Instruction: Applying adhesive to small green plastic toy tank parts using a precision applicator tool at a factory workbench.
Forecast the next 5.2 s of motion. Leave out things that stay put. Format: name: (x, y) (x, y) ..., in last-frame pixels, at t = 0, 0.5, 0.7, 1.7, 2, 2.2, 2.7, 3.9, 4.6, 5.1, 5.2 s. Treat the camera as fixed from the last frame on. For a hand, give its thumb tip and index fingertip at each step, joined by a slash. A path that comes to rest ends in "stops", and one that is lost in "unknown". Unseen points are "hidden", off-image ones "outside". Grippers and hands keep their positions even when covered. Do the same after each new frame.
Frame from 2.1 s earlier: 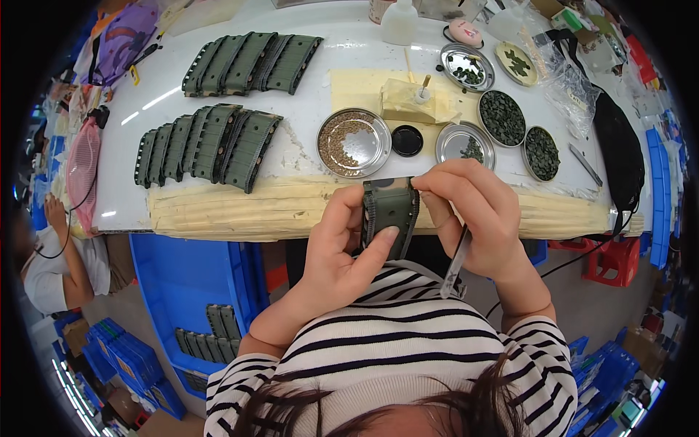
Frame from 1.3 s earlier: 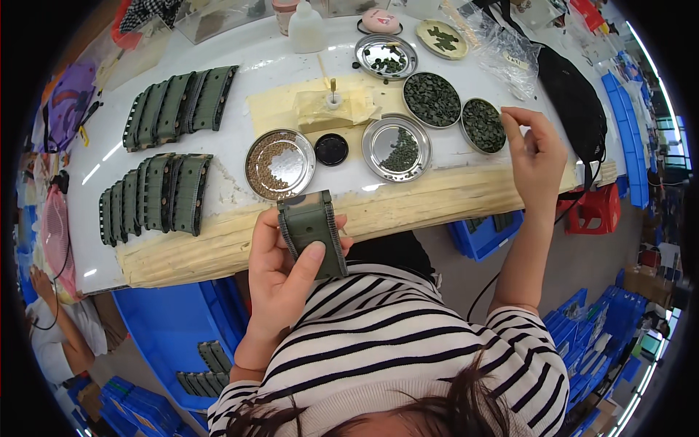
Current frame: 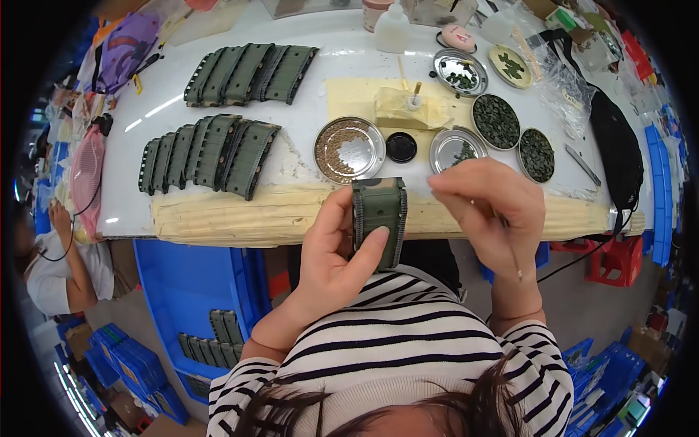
green camouflage toy tank part: (379, 219) (361, 227) (361, 229) (366, 226) (363, 227) (363, 218) (356, 200) (371, 209) (372, 209) (354, 188) (350, 189)
metal tweezers: (511, 247) (452, 260) (451, 260) (417, 283) (404, 285) (437, 277) (504, 205) (499, 160) (501, 156) (445, 126) (493, 132)
thin glue applicator needle: (416, 92) (416, 92) (416, 92) (416, 92) (416, 92) (416, 92) (416, 92) (401, 134) (402, 132) (414, 92) (432, 90)
left hand: (379, 231)/(373, 183) (373, 235)/(361, 177) (372, 241)/(360, 183) (370, 234)/(362, 165) (369, 232)/(358, 165) (374, 229)/(358, 165) (359, 217)/(358, 174) (341, 164)/(393, 148) (342, 165)/(390, 147) (339, 187)/(341, 135) (361, 202)/(336, 138)
right hand: (442, 190)/(438, 177) (385, 201)/(375, 185) (382, 202)/(369, 183) (400, 226)/(383, 191) (385, 218)/(371, 199) (382, 221)/(379, 190) (446, 138)/(443, 121) (427, 120)/(417, 116) (432, 113)/(424, 112) (422, 98)/(424, 88) (448, 90)/(455, 85)

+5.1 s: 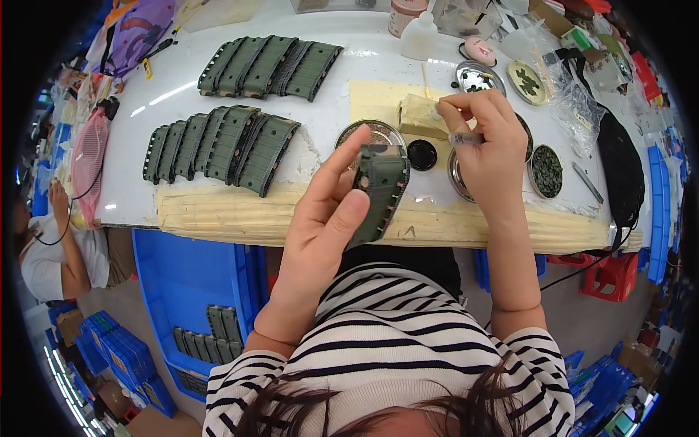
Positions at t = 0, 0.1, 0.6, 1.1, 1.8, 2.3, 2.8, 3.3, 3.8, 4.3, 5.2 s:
green camouflage toy tank part: (378, 193) (372, 194) (369, 204) (370, 203) (382, 203) (393, 219) (395, 220) (392, 221) (308, 191) (302, 174) (278, 164)
metal tweezers: (465, 139) (513, 150) (511, 190) (510, 190) (458, 138) (486, 259) (486, 265) (520, 269) (541, 267) (526, 261) (516, 266)
thin glue applicator needle: (439, 103) (460, 104) (429, 162) (429, 160) (436, 105) stops
left hand: (364, 192)/(366, 139) (384, 208)/(361, 141) (393, 219)/(357, 143) (394, 216)/(356, 141) (326, 182)/(395, 167) (339, 185)/(411, 183) (338, 191)/(407, 190) (337, 186)/(415, 184) (334, 209)/(294, 161) (316, 185)/(286, 155) (283, 74)/(267, 72)
right hand: (446, 109)/(448, 100) (473, 105)/(481, 101) (452, 143)/(438, 140) (447, 143)/(436, 140) (445, 112)/(444, 99) (434, 216)/(430, 181) (433, 218)/(430, 184) (495, 216)/(465, 179) (572, 260)/(482, 198) (553, 254)/(469, 202) (535, 254)/(465, 213)

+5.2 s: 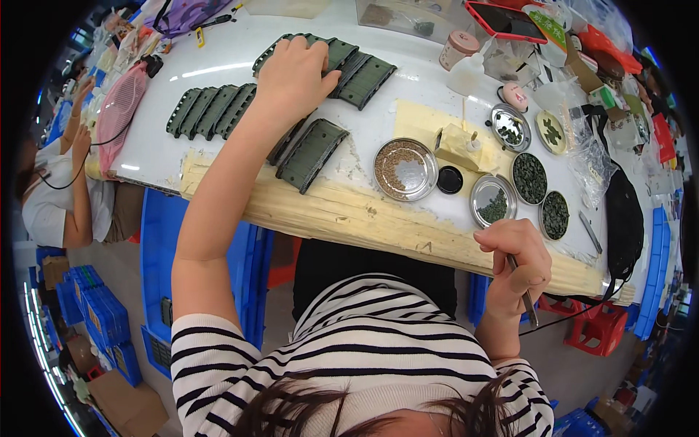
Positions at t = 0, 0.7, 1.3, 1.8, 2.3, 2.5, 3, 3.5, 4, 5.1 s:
green camouflage toy tank part: (332, 57) (433, 234) (385, 212) (395, 216) (411, 215) (412, 214) (430, 217) (422, 223) (420, 219) (379, 202)
metal tweezers: (521, 287) (474, 266) (552, 238) (536, 208) (535, 211) (536, 210) (523, 223) (477, 285) (468, 286) (504, 204)
left hand: (333, 71)/(318, 65) (422, 285)/(385, 159) (384, 229)/(392, 193) (397, 229)/(392, 177) (402, 220)/(411, 211) (405, 214)/(411, 222) (425, 206)/(433, 223) (409, 193)/(419, 218) (412, 197)/(423, 223) (379, 208)/(378, 155)
right hand: (541, 275)/(480, 234) (423, 251)/(426, 223) (555, 217)/(525, 205) (510, 198)/(508, 198) (507, 199)/(506, 197) (509, 197)/(507, 198) (481, 217)/(464, 220) (433, 291)/(435, 240) (432, 268)/(430, 240) (474, 186)/(467, 183)

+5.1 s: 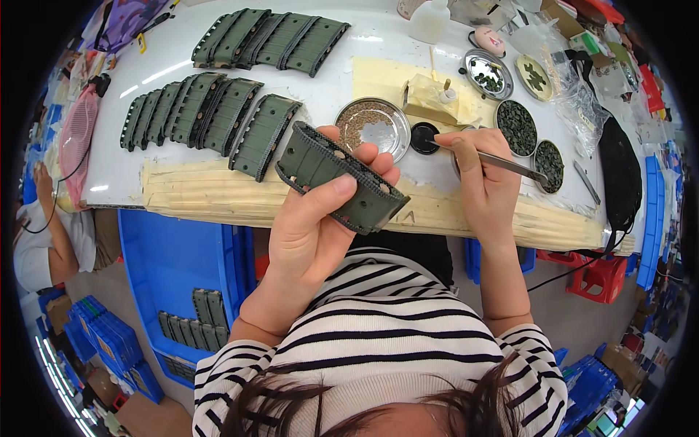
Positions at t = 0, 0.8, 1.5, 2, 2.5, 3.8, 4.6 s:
green camouflage toy tank part: (341, 178) (329, 158) (348, 153) (351, 154) (349, 154) (358, 150) (362, 149)
metal tweezers: (491, 160) (490, 160) (496, 175) (496, 175) (498, 183) (495, 212) (487, 219)
left hand: (343, 185)/(336, 123) (309, 152)/(322, 118) (323, 146)/(348, 117) (331, 146)/(356, 117) (333, 146)/(354, 118) (343, 139)/(355, 105) (342, 139)/(370, 106)
right hand: (454, 143)/(445, 140) (448, 143)/(443, 140) (486, 154)/(443, 151) (480, 152)/(438, 147) (461, 162)/(437, 159) (461, 183)/(441, 167) (454, 203)/(440, 173)

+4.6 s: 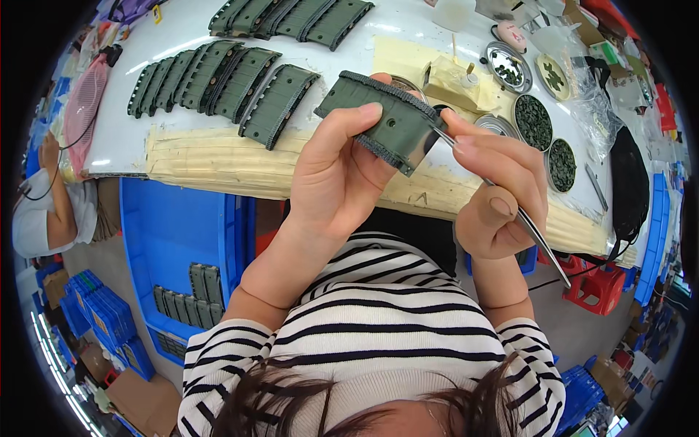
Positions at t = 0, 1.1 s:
green camouflage toy tank part: (379, 120) (379, 105)
left hand: (360, 107)/(389, 79) (361, 89)/(392, 63)

